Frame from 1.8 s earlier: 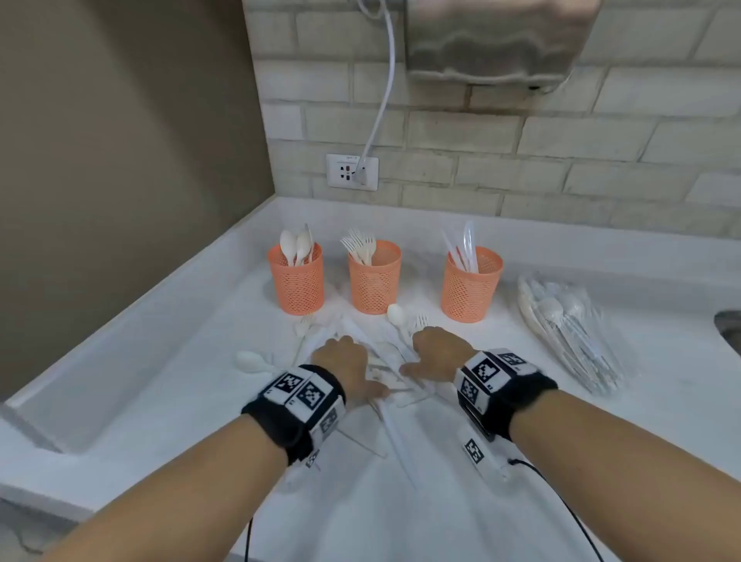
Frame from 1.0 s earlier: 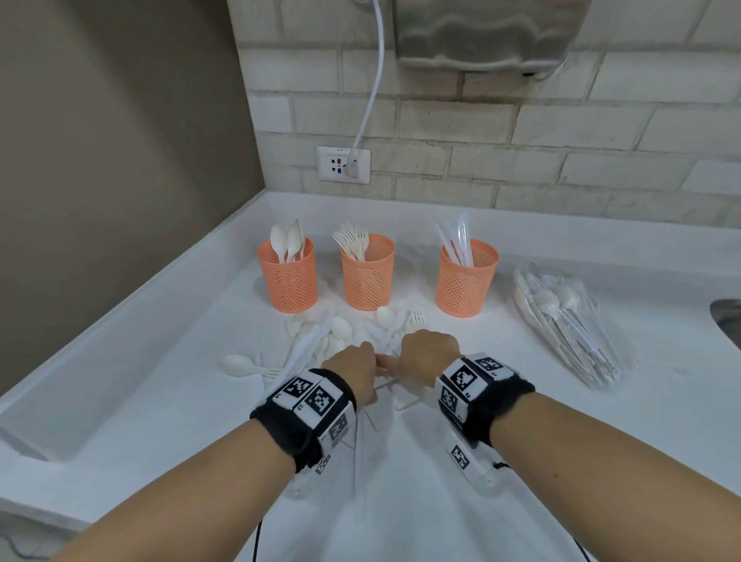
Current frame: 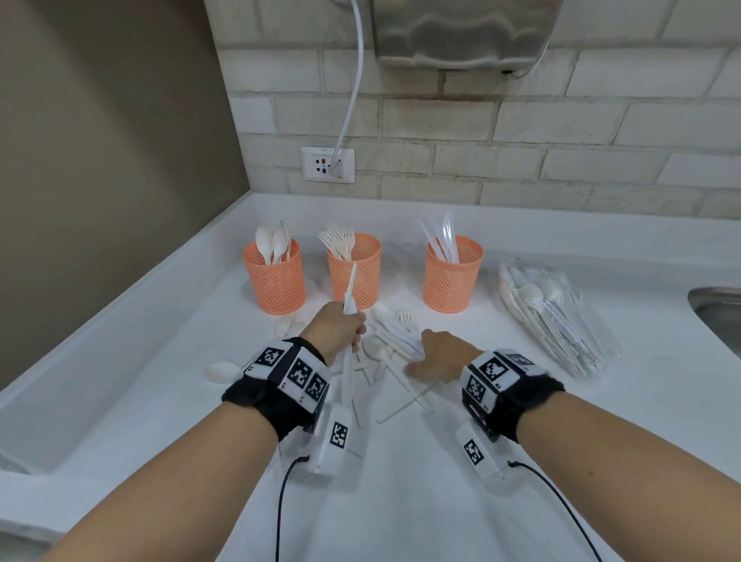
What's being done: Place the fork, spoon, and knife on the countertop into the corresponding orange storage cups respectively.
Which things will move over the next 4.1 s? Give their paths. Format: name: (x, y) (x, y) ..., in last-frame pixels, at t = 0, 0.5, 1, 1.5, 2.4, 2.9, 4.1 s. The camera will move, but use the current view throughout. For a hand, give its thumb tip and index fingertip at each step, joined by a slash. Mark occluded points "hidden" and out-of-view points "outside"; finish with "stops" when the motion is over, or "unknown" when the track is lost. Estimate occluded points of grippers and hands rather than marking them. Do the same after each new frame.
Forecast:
bunch of white plastic cutlery: (348, 324) (362, 323) (331, 315) (320, 322) (343, 321) (369, 288) (359, 284)
left hand: (360, 313)/(363, 318) (402, 291)/(389, 308) (345, 283)/(340, 303) (337, 295)/(328, 310) (368, 292)/(367, 304) (400, 296)/(401, 292) (375, 302)/(384, 289)
right hand: (407, 363)/(425, 356) (386, 319)/(384, 326) (434, 364)/(450, 385) (375, 348)/(399, 345) (393, 296)/(391, 308) (360, 257)/(355, 258) (349, 275)/(353, 248)

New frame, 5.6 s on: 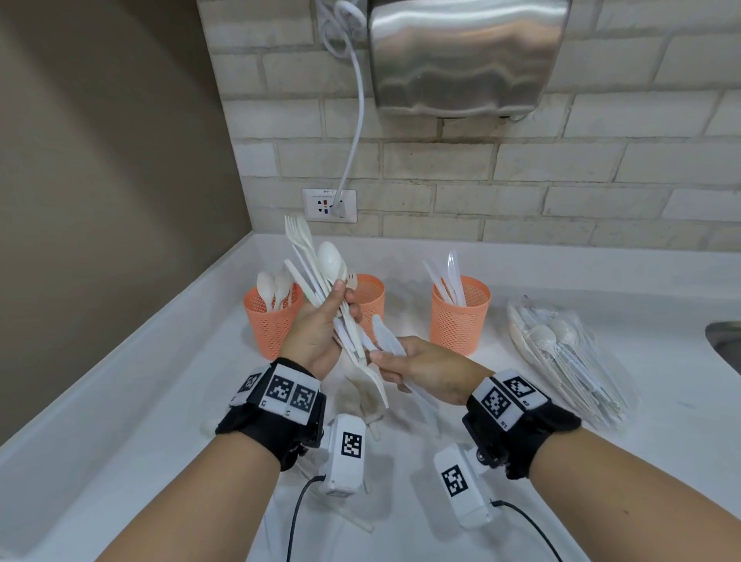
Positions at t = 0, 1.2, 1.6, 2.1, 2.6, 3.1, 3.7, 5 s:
bunch of white plastic cutlery: (333, 304) (351, 305) (332, 297) (353, 294) (356, 301) (353, 311) (345, 312) (367, 284)
white plastic knife: (399, 362) hidden (441, 279) (441, 279) hidden hidden hidden hidden
white plastic knife: hidden hidden hidden hidden (382, 254) (467, 217) (443, 280) hidden
white plastic fork: (366, 369) (377, 374) (373, 367) (376, 375) (364, 388) (363, 383) (364, 371) hidden
left hand: (342, 278)/(348, 293) (365, 294)/(371, 306) (350, 284)/(354, 295) (377, 304)/(377, 275) (369, 289)/(384, 283) (363, 294)/(370, 287) (353, 288)/(370, 288) (380, 307)/(388, 298)
right hand: (367, 352)/(365, 369) (401, 256)/(402, 257) (359, 366)/(375, 364) (343, 271)/(352, 266) (387, 245)/(387, 249) (470, 200)/(464, 204) (376, 342)/(350, 337) (368, 268)/(369, 272)

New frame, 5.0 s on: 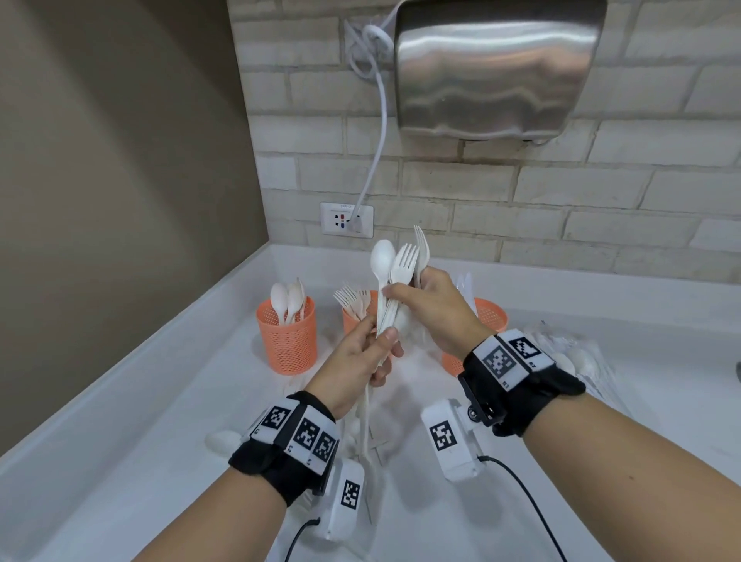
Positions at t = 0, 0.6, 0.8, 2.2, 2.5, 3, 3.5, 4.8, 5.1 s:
bunch of white plastic cutlery: (382, 304) (359, 300) (351, 315) (323, 355) (320, 355) (305, 350) (304, 322) (271, 298) (255, 254)
bunch of white plastic forks: (403, 278) (418, 261) (444, 261) (382, 479) (382, 483) (383, 467) (389, 235) (370, 306) (370, 306)
white plastic fork: hidden (381, 530) (381, 530) (381, 530) (381, 530) (364, 491) (371, 227) hidden hidden
left hand: (393, 328)/(402, 319) (370, 313)/(389, 305) (359, 322)/(371, 310) (335, 339)/(341, 342) (331, 339)/(341, 342) (316, 333)/(332, 333) (312, 318)/(335, 323) (279, 297)/(291, 294) (269, 259)/(272, 250)
right hand: (384, 288)/(384, 291) (413, 239)/(406, 247) (432, 234)/(423, 242) (385, 503)/(376, 493) (388, 505)/(367, 487) (406, 463)/(412, 474) (379, 242)/(373, 240) (386, 292)/(376, 285) (364, 310)/(354, 296)

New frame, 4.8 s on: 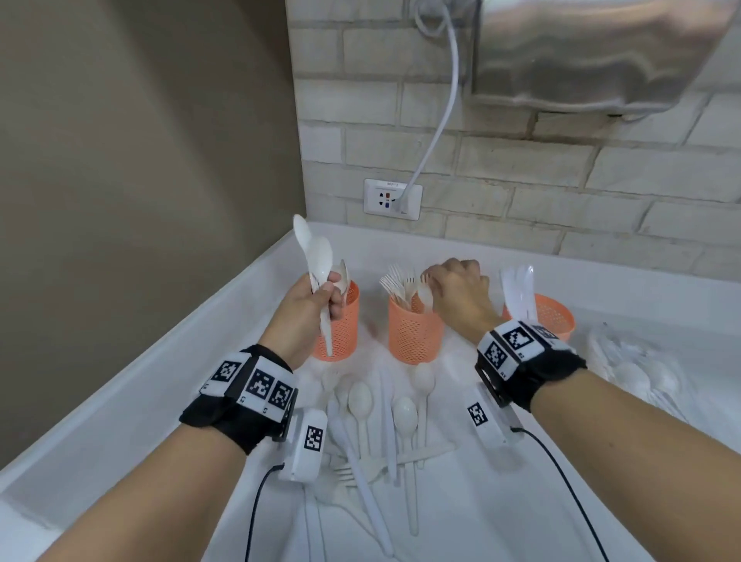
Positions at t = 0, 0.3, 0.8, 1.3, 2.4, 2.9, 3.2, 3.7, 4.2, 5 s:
bunch of white plastic cutlery: (320, 282) (304, 233) (332, 291) (332, 291) (332, 291) (332, 291) (332, 291) (332, 291) (332, 291) hidden
bunch of white plastic cutlery, mostly spoons: (380, 440) (380, 440) (380, 440) (380, 440) (348, 490) (340, 507) (345, 497) (381, 437) (386, 426) (394, 370)
left hand: (327, 281)/(340, 278) (316, 239)/(321, 229) (331, 262)/(316, 250) (306, 420)/(290, 441) (310, 523)/(282, 483) (301, 486)/(286, 483) (295, 478)/(283, 485) (363, 414)/(340, 405) (355, 445)/(343, 438) (398, 349)/(404, 357)
right hand: (439, 281)/(426, 273) (419, 301)/(408, 285) (411, 371)/(415, 379) (402, 423)/(401, 422) (380, 507)/(390, 480) (340, 536)/(361, 512) (365, 506)/(385, 513) (389, 431)/(427, 414) (409, 454)/(418, 450) (407, 386)/(393, 388)

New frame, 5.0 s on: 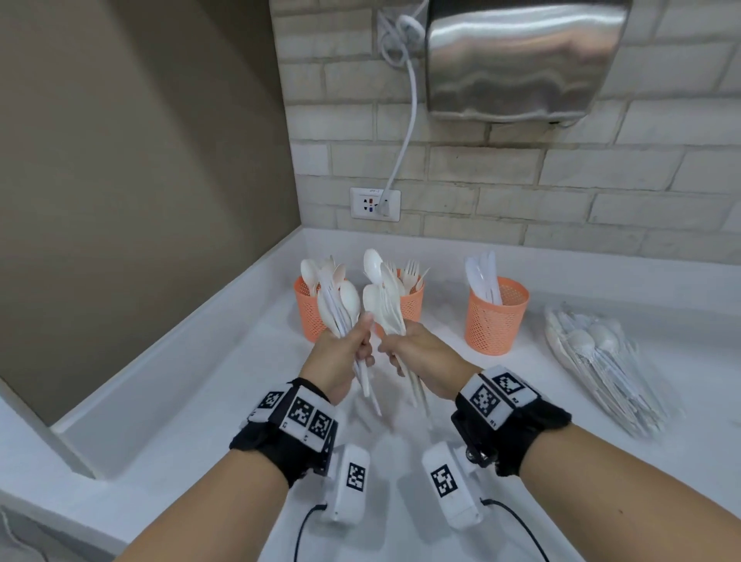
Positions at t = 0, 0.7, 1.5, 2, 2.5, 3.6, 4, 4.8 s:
bunch of white plastic cutlery, mostly spoons: (365, 324) (372, 302) (395, 319) (400, 337) (409, 321) (410, 319) (411, 312) (390, 314)
white plastic knife: hidden hidden (404, 245) (465, 247) (482, 278) (482, 278) (482, 278) hidden
white plastic knife: hidden hidden hidden (498, 206) (517, 234) (515, 225) (490, 277) hidden
left hand: (374, 318)/(379, 324) (387, 283)/(399, 292) (419, 326)/(415, 319) (422, 341)/(418, 332) (432, 325)/(428, 319) (434, 326)/(423, 312) (435, 314)/(431, 311) (418, 311)/(410, 306)
right hand: (381, 346)/(369, 345) (375, 319)/(360, 303) (387, 250)/(399, 279) (487, 189)/(469, 204) (499, 231)/(497, 230) (539, 174)/(526, 188) (497, 247)/(499, 229) (458, 212)/(452, 226)

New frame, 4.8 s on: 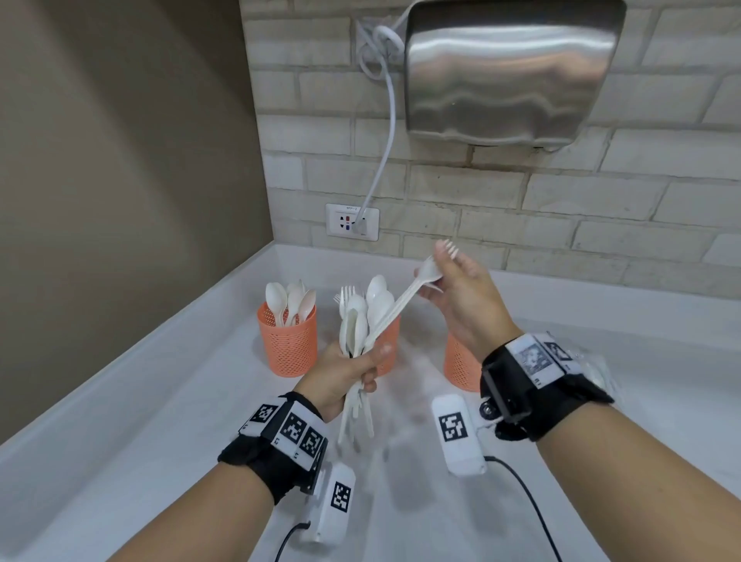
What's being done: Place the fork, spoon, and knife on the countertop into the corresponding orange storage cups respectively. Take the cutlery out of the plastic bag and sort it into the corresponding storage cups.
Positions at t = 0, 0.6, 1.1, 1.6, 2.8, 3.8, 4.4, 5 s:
bunch of white plastic cutlery, mostly spoons: (359, 353) (347, 362) (321, 358) (313, 346) hidden (284, 304) stops
pair of white plastic forks: (408, 295) (392, 349) (391, 297) (377, 307) stops
left hand: (391, 350)/(382, 345) (385, 360)/(390, 357) (352, 347)/(351, 341) (339, 333)/(335, 330) unknown
right hand: (436, 243)/(429, 259) (361, 308)/(358, 325) (400, 254)/(385, 265) (366, 263)/(376, 253) unknown

